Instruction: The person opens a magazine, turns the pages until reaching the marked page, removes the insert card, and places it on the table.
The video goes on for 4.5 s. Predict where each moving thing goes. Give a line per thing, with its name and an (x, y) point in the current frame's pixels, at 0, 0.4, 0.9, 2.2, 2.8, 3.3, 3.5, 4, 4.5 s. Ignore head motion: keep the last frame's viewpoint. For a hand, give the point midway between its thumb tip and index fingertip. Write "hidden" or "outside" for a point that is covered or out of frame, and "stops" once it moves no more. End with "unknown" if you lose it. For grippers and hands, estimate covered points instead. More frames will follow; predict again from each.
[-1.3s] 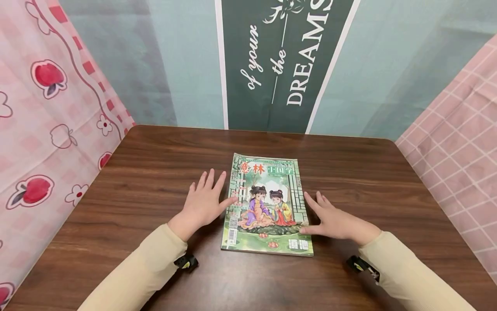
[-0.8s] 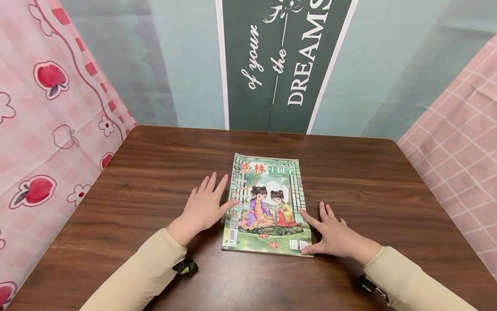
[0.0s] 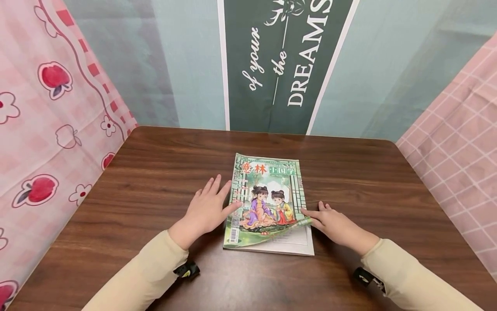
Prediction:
illustrated magazine: (268, 203) (269, 203) (269, 200) (256, 199) (241, 199) stops
left hand: (240, 193) (256, 199) (285, 212) (205, 202) (158, 210) (160, 232) (161, 235) (165, 226) (223, 203)

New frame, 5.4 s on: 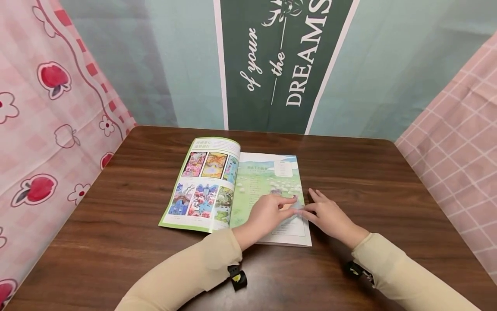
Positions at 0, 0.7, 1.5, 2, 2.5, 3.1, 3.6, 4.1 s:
left hand: (304, 207) (246, 190) (167, 222) (165, 229) (203, 203) (288, 207) (307, 209) (286, 196)

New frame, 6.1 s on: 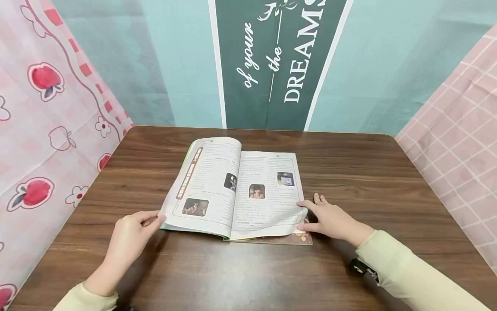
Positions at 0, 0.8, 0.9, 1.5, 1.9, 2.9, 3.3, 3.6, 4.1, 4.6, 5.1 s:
left hand: (165, 218) (165, 222) (165, 220) (255, 205) (290, 205) (306, 204) (285, 192) (250, 181) (203, 183) (180, 201) (170, 226)
right hand: (304, 217) (311, 210) (310, 210) (306, 209) (306, 208) (305, 204) (309, 205) (307, 212) unknown

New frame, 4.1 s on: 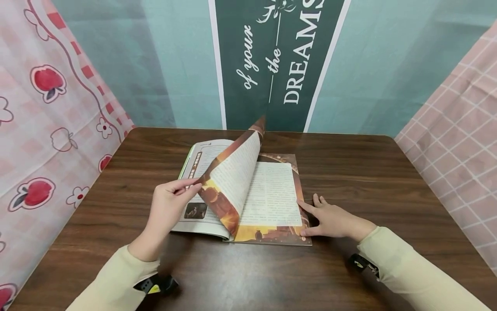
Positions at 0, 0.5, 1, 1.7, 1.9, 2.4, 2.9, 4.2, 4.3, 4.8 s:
left hand: (202, 184) (179, 202) (169, 226) (235, 210) (266, 212) (301, 213) (313, 216) (170, 210) (166, 213) (174, 214)

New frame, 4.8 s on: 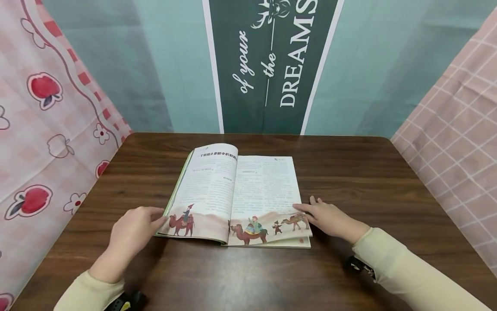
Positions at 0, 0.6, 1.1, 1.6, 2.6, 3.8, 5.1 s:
left hand: (172, 218) (280, 212) (304, 213) (284, 198) (187, 206) (217, 211) (296, 209)
right hand: (305, 213) (300, 211) (301, 212) (305, 205) (303, 223) (305, 214) (301, 209)

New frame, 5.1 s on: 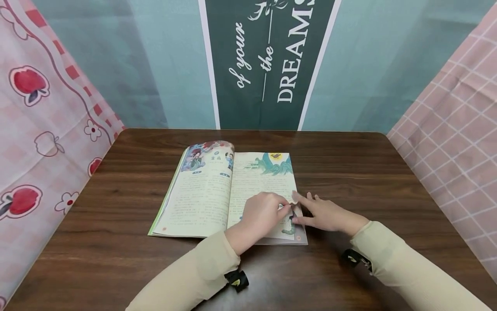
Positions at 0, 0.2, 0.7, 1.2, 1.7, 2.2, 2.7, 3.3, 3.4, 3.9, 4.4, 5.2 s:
left hand: (295, 208) (278, 201) (215, 198) (177, 211) (165, 222) (182, 206) (268, 204) (310, 212) (310, 213) (301, 205) (242, 184) (156, 216)
right hand: (299, 207) (303, 206) (300, 220) (299, 223) (297, 218) (302, 210) (299, 210) (299, 210) (299, 211) (302, 206) (303, 218) (300, 223)

